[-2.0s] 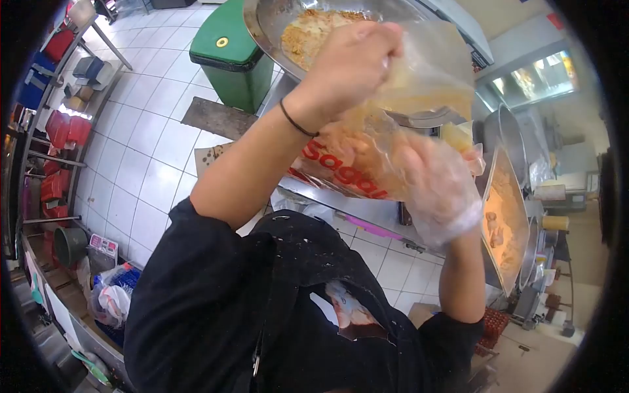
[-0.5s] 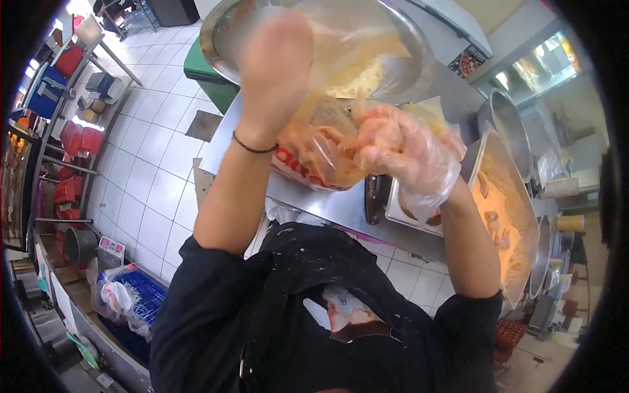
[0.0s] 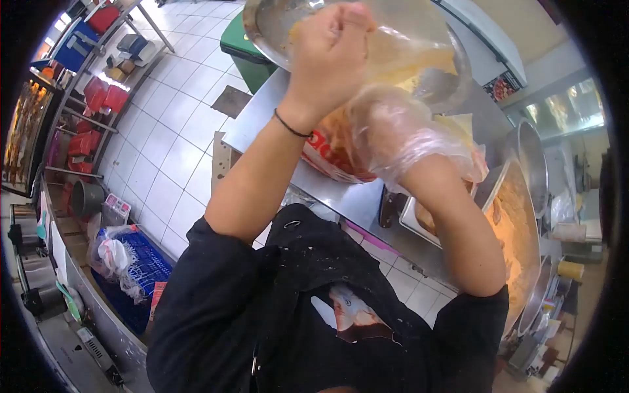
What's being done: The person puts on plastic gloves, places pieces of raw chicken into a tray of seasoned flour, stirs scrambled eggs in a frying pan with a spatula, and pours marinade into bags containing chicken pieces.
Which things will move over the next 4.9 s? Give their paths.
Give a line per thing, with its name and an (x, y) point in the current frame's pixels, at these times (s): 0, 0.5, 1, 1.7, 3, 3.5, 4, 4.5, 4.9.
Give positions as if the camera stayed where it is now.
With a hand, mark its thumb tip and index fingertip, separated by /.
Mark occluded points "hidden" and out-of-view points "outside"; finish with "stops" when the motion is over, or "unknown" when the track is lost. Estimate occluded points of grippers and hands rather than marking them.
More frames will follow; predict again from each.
clear chicken bag with red lettering: (346, 133) (321, 113) (316, 108) (341, 109) (329, 102) (292, 118) (289, 126) (283, 120) (287, 128)
left hand: (359, 5)/(367, 32) (348, 3)/(359, 28) (362, 9)/(373, 32) (297, 25)/(301, 12) outside/(337, 25) (327, 11)/(340, 27) (326, 13)/(339, 24) outside/(331, 12) (330, 3)/(341, 16)
right hand: (369, 135)/(372, 129) (367, 140)/(367, 131) (343, 131)/(352, 128) (517, 209)/(525, 181) (382, 116)/(372, 100) (336, 141)/(333, 129) (337, 156)/(340, 142) (316, 123)/(319, 98) (350, 145)/(344, 121)

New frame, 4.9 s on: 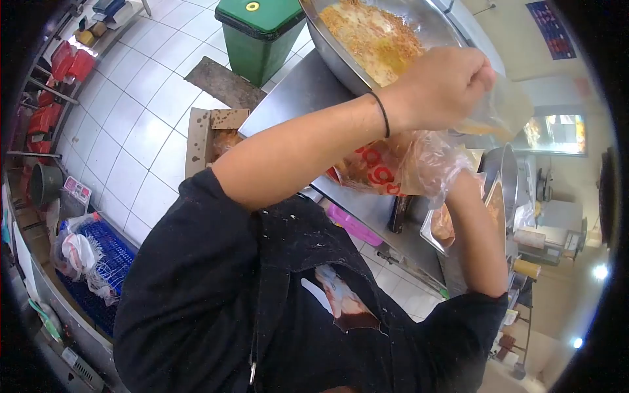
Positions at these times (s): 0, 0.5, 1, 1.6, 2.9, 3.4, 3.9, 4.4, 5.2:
clear chicken bag with red lettering: (388, 159) (429, 139) (401, 145) (407, 145) (368, 156) (387, 156) (421, 161) (507, 206) (498, 200)
bent raw chicken wing: hidden (435, 143) (481, 269) hidden hidden hidden hidden (477, 268) (477, 268)
left hand: (494, 77)/(480, 80) (485, 56)/(471, 62) (441, 61)/(436, 29) (447, 60)/(444, 26) (474, 62)/(467, 65) (415, 117)/(420, 83) (398, 120)/(396, 108) (534, 185)/(524, 184) (509, 199)/(496, 194)
right hand: (416, 175)/(408, 147) (478, 170)/(477, 157) (525, 261)/(526, 257) (515, 236)/(515, 225) (363, 156)/(353, 136) (349, 149)/(347, 145) (428, 171)/(420, 160) (498, 199)/(492, 187) (508, 238)/(513, 220)

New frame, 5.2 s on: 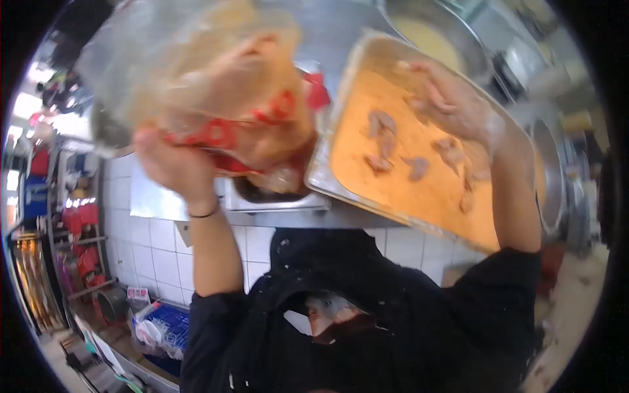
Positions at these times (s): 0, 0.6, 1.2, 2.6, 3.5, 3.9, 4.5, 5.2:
clear chicken bag with red lettering: (231, 98) (233, 118) (238, 113) (270, 120) (290, 111) (299, 113) (295, 114) (291, 115)
dark pink raw chicken piece: (425, 90) (359, 141) (359, 141) (359, 141) (359, 141) (359, 141) (359, 141) hidden
pale raw chicken wing: hidden hidden hidden hidden (375, 116) (464, 174) (445, 202) (430, 196)
left hand: (146, 128)/(168, 127) (162, 145)/(163, 145) (232, 170)/(208, 141) (258, 157)/(237, 107) (259, 159)/(244, 104) (270, 158)/(252, 104) (273, 156)/(254, 103) (266, 153)/(251, 101)
right hand: (413, 100)/(404, 63) (306, 102)/(280, 85) (256, 114)/(243, 105) (282, 146)/(267, 130) (403, 111)/(401, 92) (464, 167)/(461, 147) (445, 206)/(445, 193) (472, 157)/(470, 142)

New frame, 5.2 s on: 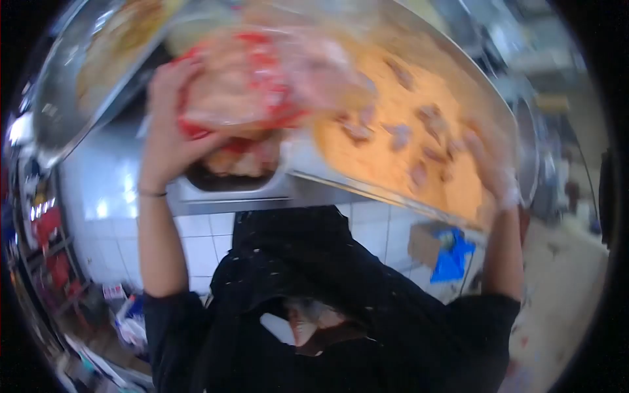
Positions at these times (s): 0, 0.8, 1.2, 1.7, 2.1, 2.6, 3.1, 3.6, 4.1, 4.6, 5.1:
clear chicken bag with red lettering: (258, 81) (229, 88) (232, 87) (238, 83) (242, 85) (222, 92) (215, 95) (187, 105) (206, 11) (194, 93) (181, 95)
pale raw chicken wing: hidden hidden hidden (390, 92) (331, 77) hidden hidden hidden hidden hidden hidden
left hand: (226, 133)/(203, 66) (214, 139)/(193, 103) (205, 139)/(185, 108) (196, 135)/(182, 101) (200, 133)/(185, 97) (196, 132)/(171, 98) (193, 125)/(142, 77) (159, 142)/(137, 105) (95, 215)/(105, 126) (138, 215)/(165, 121) (147, 213)/(158, 111)
right hand: (470, 136)/(467, 119) (257, 112)/(243, 88) (278, 130)/(270, 104) (378, 111)/(371, 91) (331, 115)/(331, 95) (245, 124)/(231, 102) (235, 134)/(222, 105) (189, 88)/(198, 67) unknown

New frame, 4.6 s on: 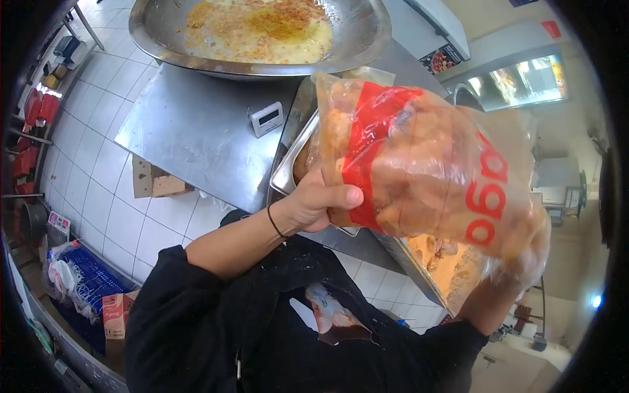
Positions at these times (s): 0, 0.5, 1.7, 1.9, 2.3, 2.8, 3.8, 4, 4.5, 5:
clear chicken bag with red lettering: (423, 162) (426, 160) (411, 140) (404, 139) (436, 137) (419, 145) (379, 161) (369, 159) (357, 127) (390, 147)
left hand: (361, 199)/(380, 153) (378, 203)/(393, 148) (372, 167)/(384, 113) (364, 172)/(379, 115) (340, 154)/(393, 121) (333, 134)/(389, 114) (406, 81)/(400, 85) (422, 81)/(413, 86) (433, 54)/(430, 61) (391, 172)/(389, 148)
right hand: (517, 232)/(521, 203) (504, 247)/(515, 226) (441, 188)/(447, 154) (441, 188)/(446, 156) (508, 183)/(511, 154) (457, 202)/(459, 174) (407, 177)/(402, 155) (477, 182)/(486, 154) (458, 236)/(464, 227) (474, 208)/(476, 174)

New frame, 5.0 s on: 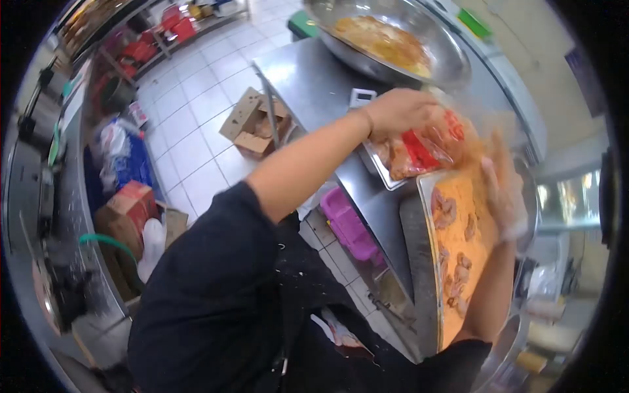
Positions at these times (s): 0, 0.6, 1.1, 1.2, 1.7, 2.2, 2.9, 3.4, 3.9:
clear chicken bag with red lettering: (437, 140) (426, 134) (416, 139) (419, 141) (296, 25) hidden hidden hidden hidden
left hand: (426, 116)/(430, 109) (237, 301)/(233, 300) (187, 233)/(187, 233) (177, 200)/(177, 201) (163, 105)/(164, 104) (140, 112)/(138, 117) (182, 24)/(180, 27) outside outside
right hand: (489, 166)/(493, 146) (452, 127)/(456, 108) (444, 145)/(461, 146) (444, 153)/(463, 154) (218, 57)/(220, 62) (232, 75)/(240, 76) outside outside outside

